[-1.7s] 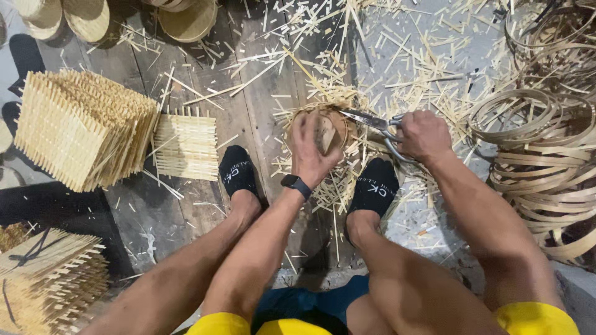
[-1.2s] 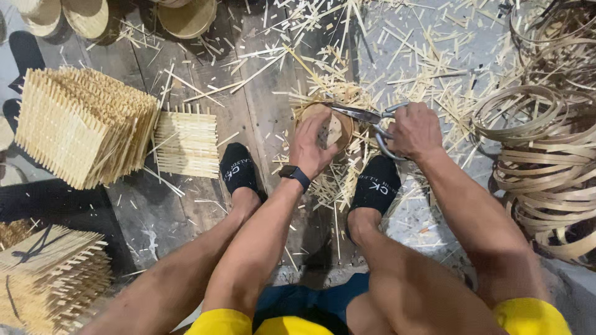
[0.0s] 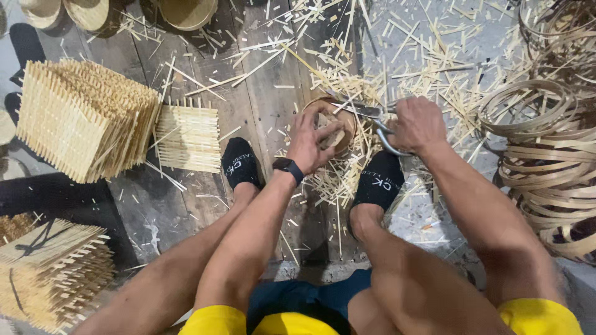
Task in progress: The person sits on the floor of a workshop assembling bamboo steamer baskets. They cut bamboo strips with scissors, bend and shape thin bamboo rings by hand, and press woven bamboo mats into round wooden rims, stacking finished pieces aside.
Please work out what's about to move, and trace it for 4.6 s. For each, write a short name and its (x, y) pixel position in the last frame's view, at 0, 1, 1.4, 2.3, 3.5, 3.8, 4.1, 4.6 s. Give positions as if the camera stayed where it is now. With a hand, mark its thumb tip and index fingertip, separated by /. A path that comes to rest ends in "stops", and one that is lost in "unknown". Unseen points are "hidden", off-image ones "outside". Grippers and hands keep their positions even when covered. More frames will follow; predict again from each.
large metal scissors: (374, 114) (416, 100) (424, 93) stops
round wooden mold with block handle: (329, 128) (325, 127) (332, 146) (328, 137) (350, 142) (343, 132) (331, 125) (326, 116)
round woven bamboo tray: (328, 127) (328, 127) (333, 142) (328, 138) outside stops
woven bamboo mat: (187, 138) (187, 138) (187, 138) (187, 138) (187, 138) (187, 138) (187, 138) (191, 125)
left hand: (334, 150)/(342, 124) (324, 134)/(304, 88) (330, 115)/(329, 109) (319, 149)/(319, 141) outside (331, 103)/(320, 109) (309, 112)/(302, 102) (192, 129)/(200, 143)
right hand: (385, 126)/(405, 117) (413, 124)/(433, 118) (357, 137)/(360, 128) (349, 141)/(352, 146) (375, 137)/(362, 147) (369, 138)/(355, 132) (351, 125)/(347, 123) (348, 127)/(347, 138)

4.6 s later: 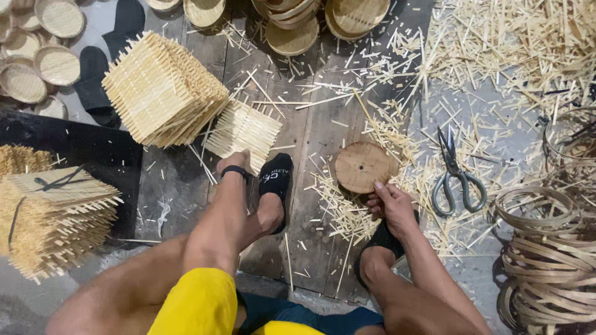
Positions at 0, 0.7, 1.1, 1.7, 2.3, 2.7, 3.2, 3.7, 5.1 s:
woven bamboo mat: (243, 135) (366, 169) (363, 171) (367, 174) stops
thin bamboo ring: hidden hidden hidden (529, 221) (511, 211) (411, 208) (396, 248) (401, 171) (361, 173)
left hand: (240, 138)/(239, 152) (347, 185)/(342, 185) (333, 172)/(328, 165) (306, 164)/(292, 151) (362, 154)/(359, 139) (400, 169)/(411, 167) (377, 149)/(383, 197) (357, 132)/(380, 150) (336, 162)/(333, 155)
right hand: (378, 183)/(373, 192) (383, 180)/(387, 177) (378, 185)/(387, 184) (494, 231)/(507, 227) (504, 205)/(496, 204) (419, 216)/(436, 192) (389, 207)/(387, 192) (454, 175)/(439, 164) (390, 175)/(396, 170)

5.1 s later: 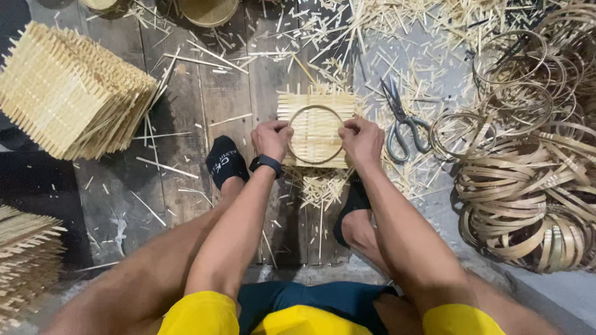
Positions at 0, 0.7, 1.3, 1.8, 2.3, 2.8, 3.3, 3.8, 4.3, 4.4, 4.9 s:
large metal scissors: (401, 116) (401, 116) (401, 116) (401, 116) (401, 116) (401, 116) (401, 116) (401, 116) (401, 116) (404, 118) (397, 140)
round wooden mold with block handle: hidden hidden hidden hidden hidden hidden hidden hidden (332, 115) (327, 134) (326, 137)
woven bamboo mat: (317, 130) (317, 130) (317, 130) (317, 130) (327, 128) (326, 130) (321, 128) (312, 136) (338, 129) (332, 143) (331, 134)
thin bamboo ring: (316, 134) (318, 134) (319, 138) (327, 137) (327, 140) (326, 140) (321, 136) (312, 139) (331, 122) (324, 137) (323, 137)
left hand: (289, 129)/(285, 123) (291, 129)/(287, 123) (292, 127)/(289, 125) (324, 111)/(324, 107) (324, 107)/(316, 110) (327, 106)/(319, 111) (314, 100)/(301, 93) (296, 110)/(294, 113) (323, 141)/(331, 131) (312, 159)/(323, 143) (330, 156)/(318, 117)
right hand: (343, 130)/(347, 124) (345, 127)/(349, 125) (347, 130)/(350, 126) (316, 161)/(315, 173) (346, 132)/(350, 139) (341, 121)/(348, 130) (317, 95)/(318, 103) (309, 101)/(318, 101) (435, 144)/(441, 144) (400, 152)/(409, 145) (389, 161)/(398, 149)

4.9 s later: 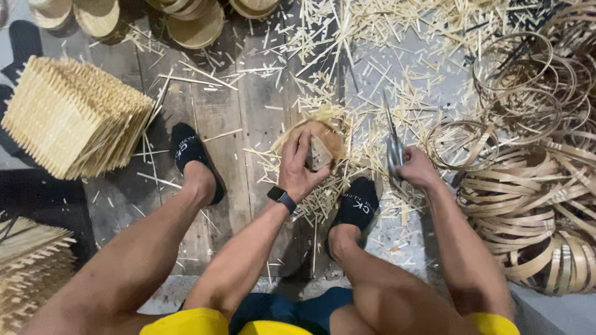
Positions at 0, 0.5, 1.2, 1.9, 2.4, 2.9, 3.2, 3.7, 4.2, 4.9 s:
large metal scissors: (395, 149) (371, 158) (361, 143) (359, 139) (352, 142) (353, 145) (359, 148) (350, 146) (353, 149) (401, 129)
round wooden mold with block handle: (318, 149) (323, 148) (324, 146) (317, 147) (320, 157) (317, 155) (313, 152) (318, 156) (314, 155) (312, 160)
left hand: (324, 167)/(308, 129) (329, 166)/(310, 135) (335, 160)/(321, 130) (311, 168)/(320, 136) (314, 170)/(329, 152) (319, 166)/(312, 134) (311, 162)/(301, 136) (312, 168)/(319, 143) (321, 172)/(326, 154) (304, 137)/(301, 130)
right hand: (389, 170)/(399, 157) (373, 175)/(386, 159) (377, 159)/(394, 149) (372, 155)/(390, 141) (370, 155)/(386, 145) (368, 161)/(384, 149) (371, 161)/(387, 149) (365, 161)/(381, 146) (362, 160)/(378, 148) (371, 156)/(390, 144)

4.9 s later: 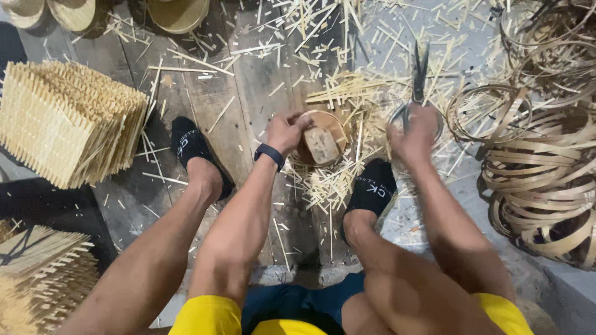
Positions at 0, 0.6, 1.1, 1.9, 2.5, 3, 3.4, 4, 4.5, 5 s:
round wooden mold with block handle: (320, 140) (327, 161) (327, 161) (319, 144) (324, 144) (329, 141) (324, 133) (354, 140) (335, 139) (311, 124)
woven bamboo mat: (319, 139) (327, 155) (325, 156) (318, 145) (314, 133) (318, 131) (321, 119) (255, 0) outside outside
thin bamboo ring: (319, 139) (327, 155) (325, 156) (318, 145) (314, 133) (318, 131) (321, 119) (255, 0) outside outside
left hand: (310, 116)/(306, 109) (317, 131)/(316, 127) (321, 134)/(320, 130) (312, 158)/(314, 151) (301, 144)/(298, 127) (311, 137)/(308, 123) (304, 109)/(306, 116) (232, 20)/(236, 21) (320, 121)/(315, 128) (256, 113)/(245, 91)
right hand: (384, 130)/(404, 116) (340, 147)/(346, 142) (342, 148)/(344, 144) (340, 150)/(341, 158) (320, 144)/(335, 135) (324, 137)/(322, 137) (321, 135)/(325, 146) (369, 135)/(361, 146) (352, 135)/(342, 144) (330, 130)/(331, 123)

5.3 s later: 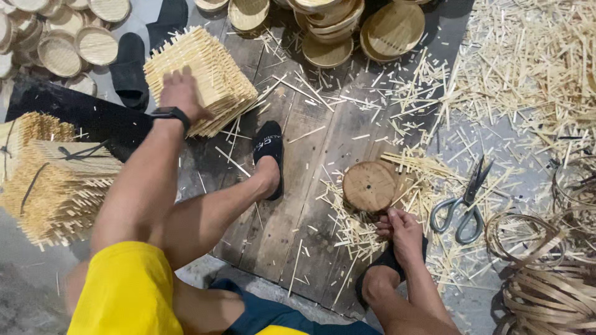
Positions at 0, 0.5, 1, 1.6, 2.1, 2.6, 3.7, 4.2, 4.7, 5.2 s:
woven bamboo mat: (189, 74) (201, 75) (203, 62) (377, 192) (371, 194) (376, 199) stops
thin bamboo ring: hidden hidden hidden hidden hidden hidden (402, 270) (364, 249) (381, 204) (376, 190)
left hand: (218, 114)/(199, 75) (233, 104)/(224, 104) (182, 50)/(186, 46) (359, 229)/(367, 218) (339, 187)/(337, 180) (325, 186)/(314, 170) (389, 195)/(392, 215) (351, 172)/(351, 207) (357, 154)/(358, 166) (357, 147)/(357, 158)
right hand: (393, 210)/(386, 211) (390, 211)/(384, 212) (392, 212)/(385, 211) (388, 204)/(391, 206) (382, 207)/(389, 202) (462, 229)/(477, 231) (402, 237)/(415, 234) (349, 224)/(363, 219) (438, 185)/(417, 196) (424, 184)/(416, 190)

